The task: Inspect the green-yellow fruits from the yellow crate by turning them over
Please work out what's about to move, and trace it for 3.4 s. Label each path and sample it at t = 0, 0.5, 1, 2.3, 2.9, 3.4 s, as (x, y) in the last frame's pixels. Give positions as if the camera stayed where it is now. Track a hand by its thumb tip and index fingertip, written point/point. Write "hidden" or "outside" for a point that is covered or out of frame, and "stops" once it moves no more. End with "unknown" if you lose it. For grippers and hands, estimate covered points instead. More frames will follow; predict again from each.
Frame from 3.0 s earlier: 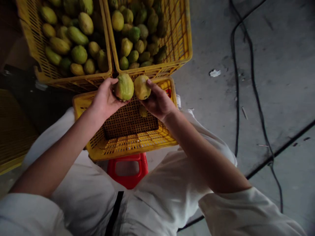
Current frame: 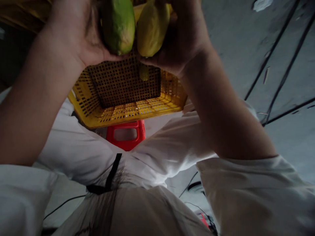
green ridged oval fruit: (119, 25) (114, 25) (118, 14) (120, 9) (115, 11) (120, 12)
yellow oval fruit: (152, 28) hidden hidden (156, 18) (147, 19) (151, 20)
left hand: (88, 26)/outside (110, 4)/outside outside outside outside outside

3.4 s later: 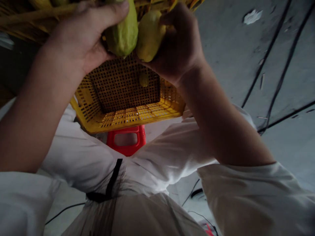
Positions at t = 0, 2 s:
green ridged oval fruit: (122, 29) (119, 55)
left hand: (123, 11)/outside (128, 31)/(132, 30)
right hand: (156, 17)/(144, 23) (145, 15)/(134, 15)

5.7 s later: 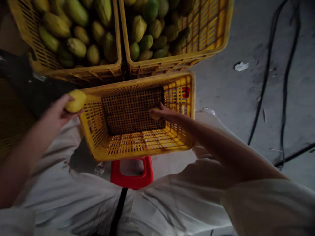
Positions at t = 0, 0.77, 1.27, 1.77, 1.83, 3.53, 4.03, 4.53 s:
yellow oval fruit: (75, 101) (113, 116) (119, 107) (117, 102) (117, 101) (133, 103) (131, 103) (133, 98)
wrinkled green-yellow fruit: (155, 113) (146, 116) (149, 109) (155, 103) (155, 102) hidden (151, 106) (157, 97)
left hand: (76, 100)/(74, 97) (114, 108)/(114, 107) (115, 92)/(116, 96) (110, 86)/(116, 90) (111, 85)/(117, 89) (132, 80)/(136, 91) (127, 82)/(133, 85) (139, 80)/(139, 82)
right hand: (149, 112)/(152, 106) (138, 107)/(143, 108) (144, 89)/(146, 98) (152, 84)/(152, 88) (152, 83)/(152, 88) unknown

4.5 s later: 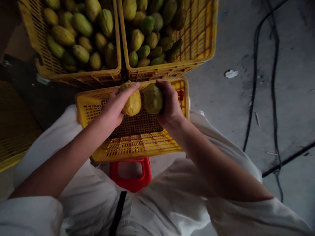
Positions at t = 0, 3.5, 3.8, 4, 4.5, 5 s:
yellow oval fruit: (131, 100) (130, 104) (130, 104) (130, 104) (129, 100) (133, 90)
wrinkled green-yellow fruit: (153, 99) (148, 99) (148, 98) (148, 97) (149, 97) (160, 92)
left hand: (137, 84)/(137, 85) (134, 87)/(136, 90) (135, 88)/(136, 89) (135, 87)/(137, 88) (134, 83)/(133, 87) (129, 74)/(138, 78)
right hand: (151, 77)/(144, 87) (140, 85)/(142, 88) unknown

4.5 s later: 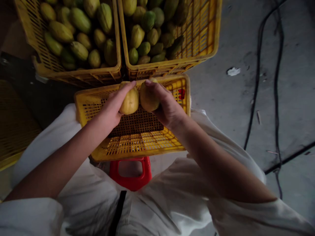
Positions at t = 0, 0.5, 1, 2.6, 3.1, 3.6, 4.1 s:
yellow oval fruit: (128, 98) (133, 88) (138, 91) (133, 93) (134, 92) (137, 94) (136, 93)
wrinkled green-yellow fruit: (150, 96) (161, 90) (172, 95) (156, 99) (156, 95) (162, 98) hidden
left hand: (135, 80)/(133, 85) (128, 72)/(138, 75) (125, 66)/(145, 67) (132, 70)/(138, 77) (138, 83)/(141, 80) (138, 89)/(144, 80) (130, 82)/(144, 71)
right hand: (144, 78)/(144, 84) (168, 64)/(151, 75) (179, 68)/(158, 71) (161, 70)/(139, 86) (161, 53)/(145, 77) (165, 66)/(164, 80) unknown

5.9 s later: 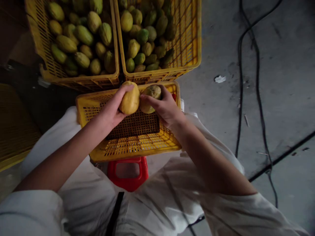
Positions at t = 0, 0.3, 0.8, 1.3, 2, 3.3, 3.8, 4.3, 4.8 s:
yellow oval fruit: (129, 98) (130, 98) (132, 96) (131, 98) (130, 107) (128, 133) (126, 130) (127, 128) (129, 124)
wrinkled green-yellow fruit: (151, 99) (153, 98) (151, 98) (153, 96) (153, 108) (154, 129) (148, 129) (151, 130) (151, 126)
left hand: (132, 86)/(134, 87) (128, 85)/(133, 87) (133, 84)/(137, 85) (137, 88)/(138, 87) (137, 100)/(138, 95) (127, 122)/(126, 122) (125, 118)/(127, 117) (125, 117)/(128, 116) (124, 114)/(132, 114)
right hand: (139, 93)/(150, 87) (143, 90)/(152, 85) (146, 86)/(144, 87) (154, 79)/(146, 84) (150, 88)/(144, 92) (159, 117)/(151, 118) (144, 133)/(147, 118) (157, 129)/(151, 118) (156, 121)/(152, 117)

